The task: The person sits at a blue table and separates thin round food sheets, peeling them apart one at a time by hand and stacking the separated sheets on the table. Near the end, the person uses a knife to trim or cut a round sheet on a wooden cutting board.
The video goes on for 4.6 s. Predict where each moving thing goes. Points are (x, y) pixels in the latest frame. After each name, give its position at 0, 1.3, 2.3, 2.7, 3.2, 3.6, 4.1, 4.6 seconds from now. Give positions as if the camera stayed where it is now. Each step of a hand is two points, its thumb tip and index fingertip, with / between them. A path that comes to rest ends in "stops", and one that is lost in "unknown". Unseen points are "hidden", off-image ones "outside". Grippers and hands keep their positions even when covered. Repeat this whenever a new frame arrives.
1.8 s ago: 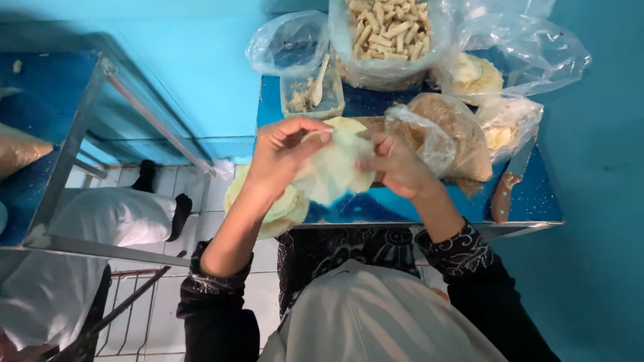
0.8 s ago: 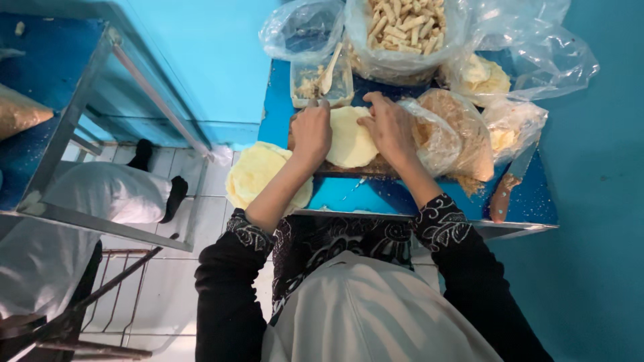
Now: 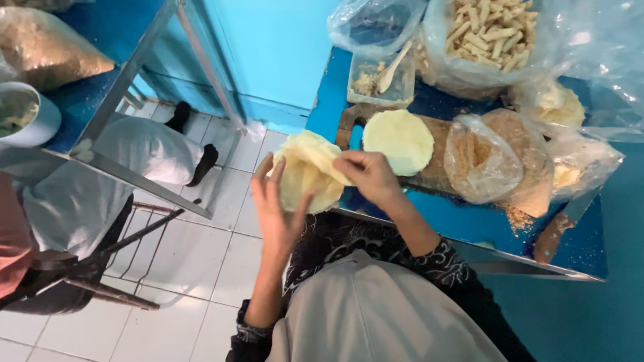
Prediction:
thin round pale yellow sheet: (316, 158) (426, 185) (353, 190) (356, 195) (393, 178) (389, 204) (380, 203) (383, 204)
left hand: (311, 188)/(282, 158) (307, 172)/(294, 151) (353, 189)/(354, 182) (360, 199)/(359, 190) (353, 195)/(343, 180) (362, 199)/(365, 202) (368, 205)/(367, 204) (364, 207)/(361, 207)
right hand: (338, 164)/(334, 161) (455, 173)/(445, 155) (381, 189)/(389, 178) (382, 192)/(382, 181) (419, 183)/(418, 177) (372, 213)/(375, 207) (385, 207)/(399, 187) (387, 201)/(399, 173)

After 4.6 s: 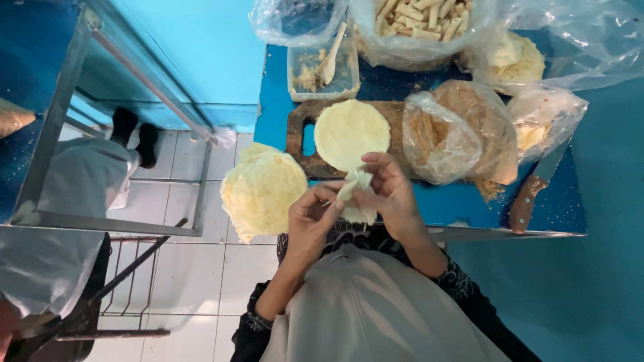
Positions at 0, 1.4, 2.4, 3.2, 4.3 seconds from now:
thin round pale yellow sheet: (357, 195) (354, 200) (355, 126) (359, 129) (357, 123)
thin round pale yellow sheet: hidden (335, 198) (231, 214) (238, 217) (234, 221)
left hand: (339, 202)/(336, 203) (316, 184)/(318, 182) (191, 223)/(199, 222) (199, 225)/(206, 223) (205, 222)/(209, 220)
right hand: (361, 192)/(368, 159) (378, 173)/(367, 164) (362, 154)/(350, 147) (383, 131)/(390, 126) (342, 152)/(342, 141)

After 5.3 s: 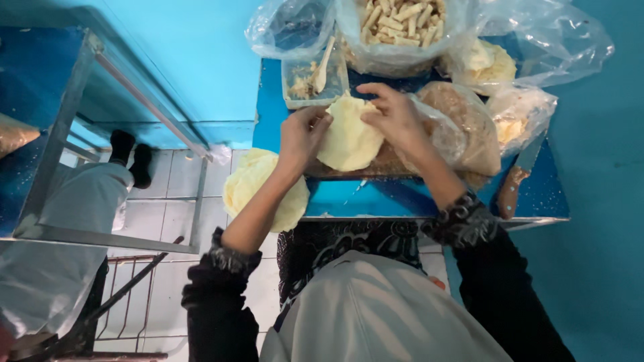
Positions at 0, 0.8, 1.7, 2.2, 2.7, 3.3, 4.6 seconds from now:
knife with wooden handle: (520, 169) (520, 169) (520, 169) (527, 177) (532, 183) (477, 167) (373, 174)
left hand: (330, 118)/(327, 113) (331, 146)/(326, 137) (331, 163)/(328, 156) (308, 135)/(301, 119) (305, 140)/(296, 129) (314, 143)/(310, 119) (325, 149)/(321, 123)
right hand: (362, 117)/(358, 88) (356, 147)/(356, 136) (356, 155)/(359, 150) (474, 167)/(500, 153) (531, 208)/(544, 186) (485, 195)/(486, 176) (388, 205)/(385, 178)

